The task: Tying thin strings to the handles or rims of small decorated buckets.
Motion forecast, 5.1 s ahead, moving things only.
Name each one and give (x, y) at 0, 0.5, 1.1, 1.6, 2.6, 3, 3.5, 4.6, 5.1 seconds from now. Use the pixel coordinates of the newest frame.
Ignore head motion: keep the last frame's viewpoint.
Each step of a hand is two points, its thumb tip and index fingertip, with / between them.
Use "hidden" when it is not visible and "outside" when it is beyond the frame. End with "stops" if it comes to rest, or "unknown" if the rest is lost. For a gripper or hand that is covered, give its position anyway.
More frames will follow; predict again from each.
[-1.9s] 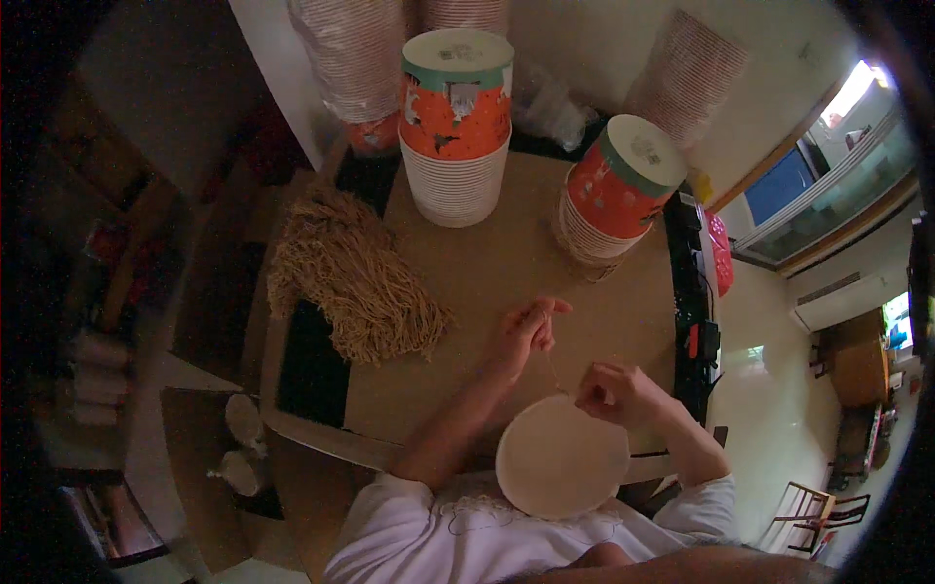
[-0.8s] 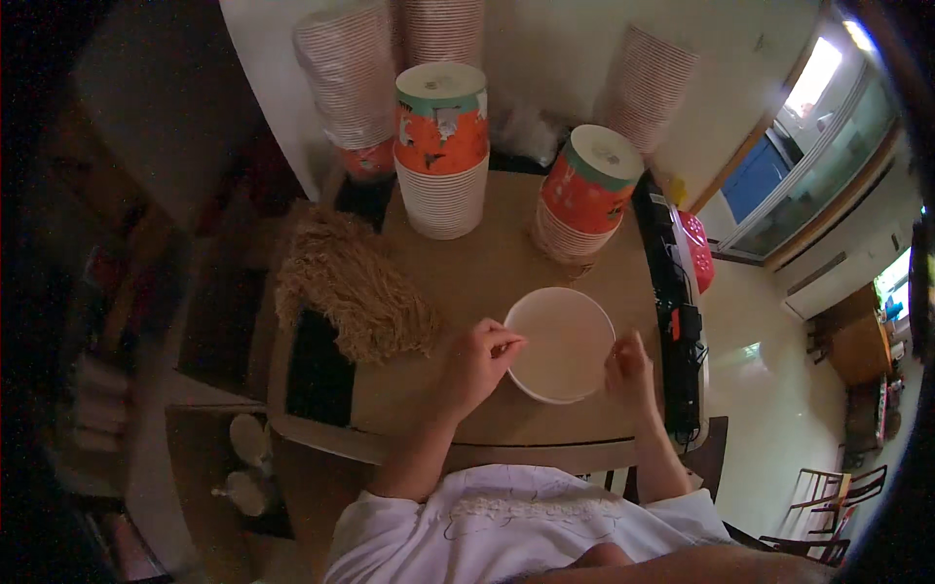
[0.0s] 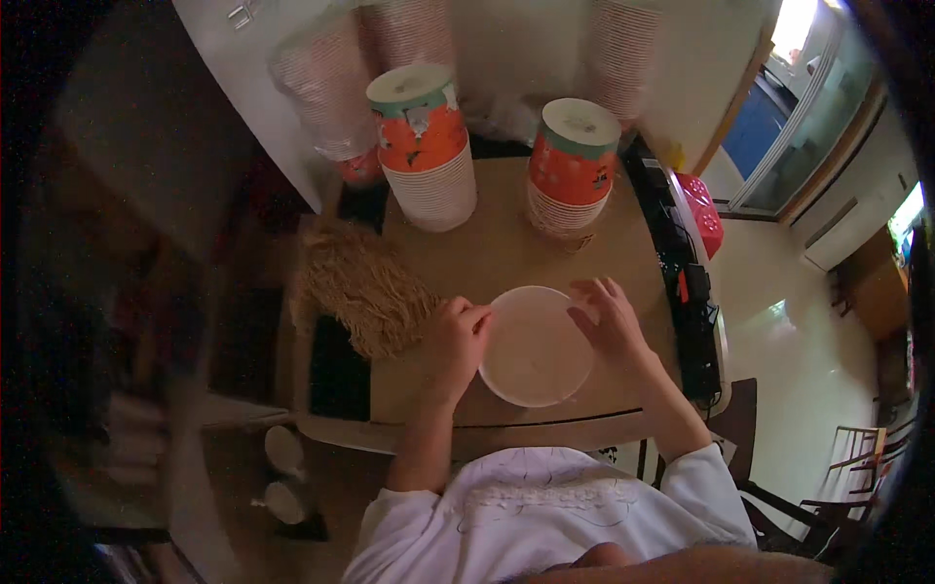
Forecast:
orange and green paper bucket with white inside: (535, 347) (541, 344) (542, 365) (552, 363) (542, 359) (543, 360) (539, 360) (544, 366) (535, 342)
thin twine string: (526, 359) hidden hidden hidden (554, 360) (551, 363) hidden (535, 338) (547, 357)
left hand: (492, 319)/(490, 311) (499, 371)/(509, 352) (535, 411)/(537, 400) (549, 409)/(543, 393) (510, 306)/(503, 306) (508, 309)/(510, 290) (593, 363)/(608, 323) (543, 302)/(543, 259) (544, 356)/(541, 344)
right hand: (582, 305)/(582, 291) (591, 382)/(599, 367) (569, 423)/(575, 417) (575, 419)/(578, 405) (525, 330)/(524, 324) (534, 316)/(533, 315) (579, 324)/(548, 309) (543, 328)/(530, 335) (559, 318)/(543, 317)

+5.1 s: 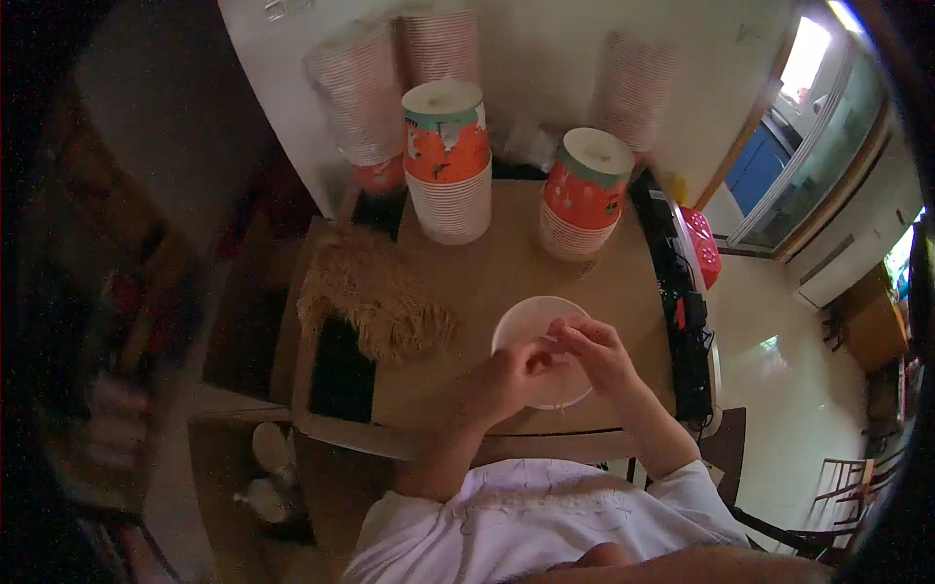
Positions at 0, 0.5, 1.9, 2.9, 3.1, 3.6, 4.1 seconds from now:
orange and green paper bucket with white inside: (544, 350) (540, 345) (549, 365) stops
thin twine string: (554, 365) (570, 350) (566, 385) (570, 385) stops
left hand: (550, 364)/(548, 353) (562, 384)/(555, 382) (355, 519)/(413, 512) (529, 304)/(544, 298) (531, 310)/(547, 308) (536, 317)/(548, 315) (535, 317)/(547, 316)
right hand: (568, 329)/(552, 327) (594, 230)/(585, 233) (548, 330)/(542, 346) stops

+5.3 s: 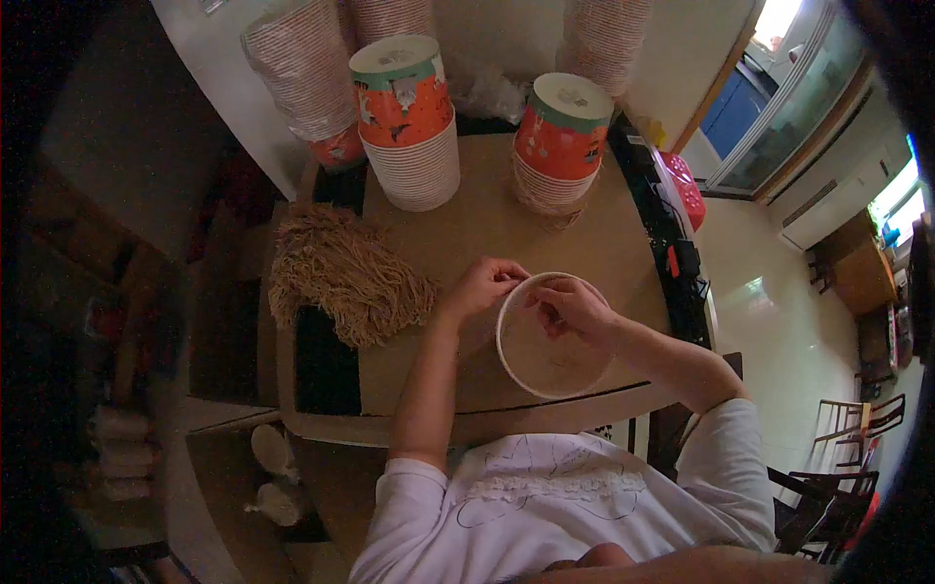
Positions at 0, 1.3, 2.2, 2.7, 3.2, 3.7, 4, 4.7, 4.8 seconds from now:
thin twine string: (577, 352) (582, 352) (524, 290) (526, 280) (541, 308) (519, 303) (531, 294) (548, 278) (550, 350)
left hand: (523, 284)/(531, 280) (517, 266)/(519, 266) (518, 271)/(524, 272) (520, 261)/(525, 262) (512, 245)/(517, 246) (502, 238)/(499, 245) (522, 228)/(526, 234) (538, 277)/(532, 273) (550, 313)/(539, 304)
right hand: (536, 289)/(530, 304) (538, 295)/(531, 309) (540, 306)/(531, 310) (536, 257)/(537, 254) (566, 333)/(555, 340) (576, 406)/(567, 398) (564, 267)/(558, 257) (556, 260)/(554, 266) (548, 265)/(548, 271)

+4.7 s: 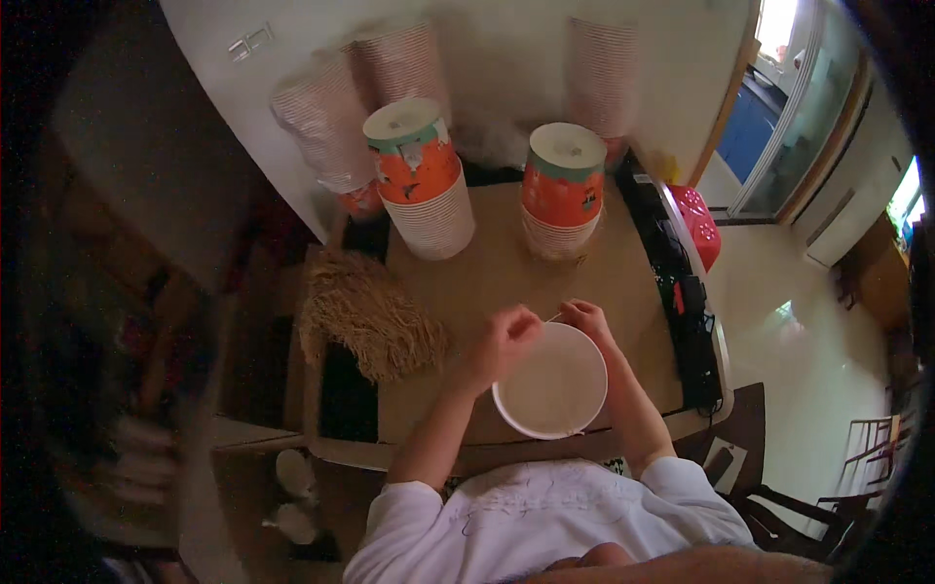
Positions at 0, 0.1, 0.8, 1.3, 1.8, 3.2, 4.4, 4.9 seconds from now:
orange and green paper bucket with white inside: (549, 381) (550, 383) (538, 366) (557, 396) stops
thin twine string: (551, 321) (555, 388) (528, 382) (551, 392) (553, 388) (552, 371) stops
left hand: (535, 321)/(530, 317) (546, 353)/(537, 345) (514, 323)/(519, 309) (530, 341)/(528, 334) (542, 347)/(541, 344) (526, 335)/(529, 322) (541, 326)/(537, 331) (519, 329)/(512, 333)
right hand: (563, 303)/(561, 309) (557, 308)/(557, 314) (552, 315)/(545, 322) (540, 334)/(544, 338) (543, 336)/(546, 338) (544, 322)/(555, 332) (553, 323)/(548, 317) (549, 320)/(552, 324)

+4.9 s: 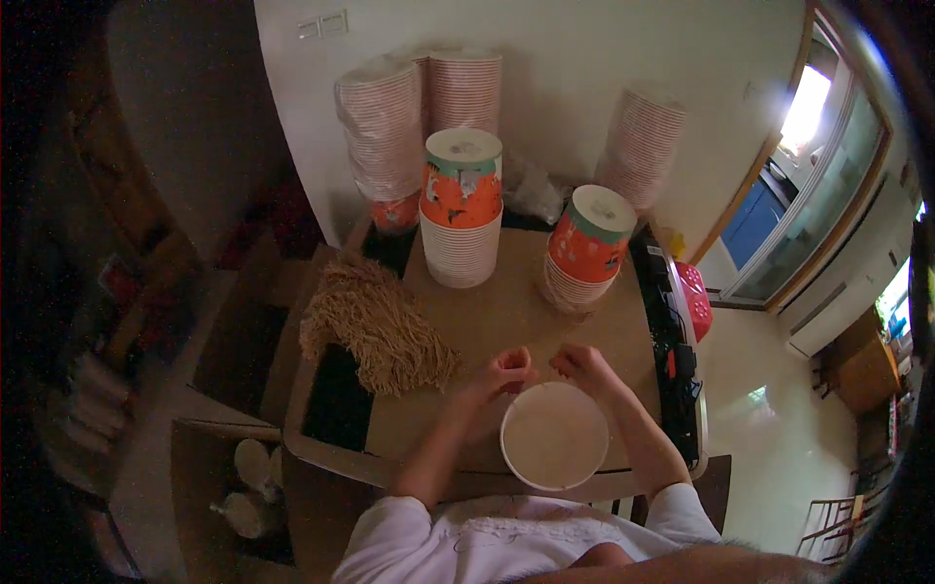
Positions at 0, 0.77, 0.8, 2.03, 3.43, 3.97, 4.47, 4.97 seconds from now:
thin twine string: (552, 409) (552, 409) (553, 409) (531, 419) (535, 417) (536, 422) stops
left hand: (530, 366)/(523, 369) (545, 377)/(549, 368) (545, 378)/(550, 369) (544, 361)/(551, 366) (545, 367)/(547, 366) (538, 360)/(542, 360) stops

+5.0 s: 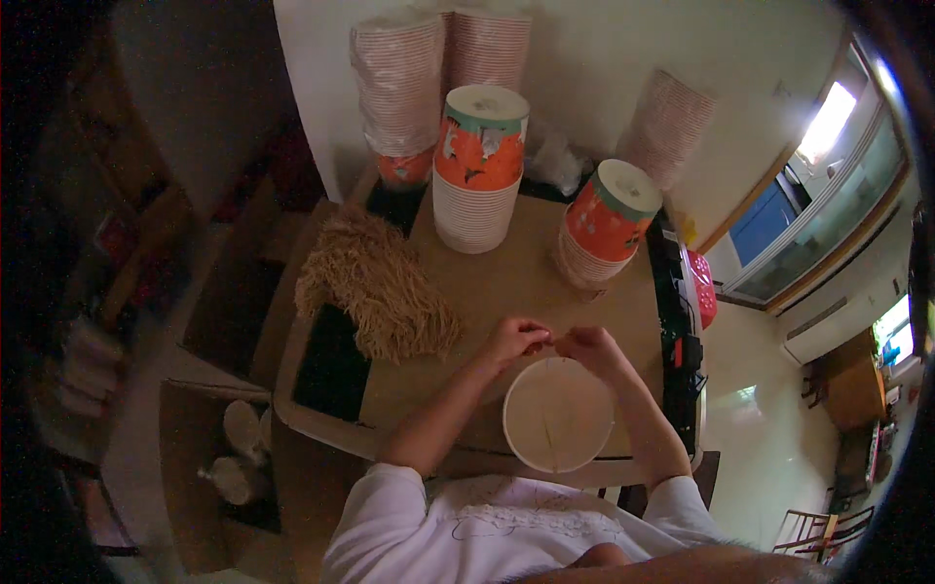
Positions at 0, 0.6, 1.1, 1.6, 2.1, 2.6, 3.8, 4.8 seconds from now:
thin twine string: (545, 401) (547, 400) (547, 400) (547, 400) (552, 401) (553, 399) (544, 392) (552, 349)
left hand: (546, 334)/(549, 335) (554, 339)/(556, 338) (540, 331)/(545, 332) (541, 339)/(544, 341) (549, 339)/(552, 341) (546, 344)/(544, 346) (551, 344)/(548, 347) (530, 340)/(529, 341)

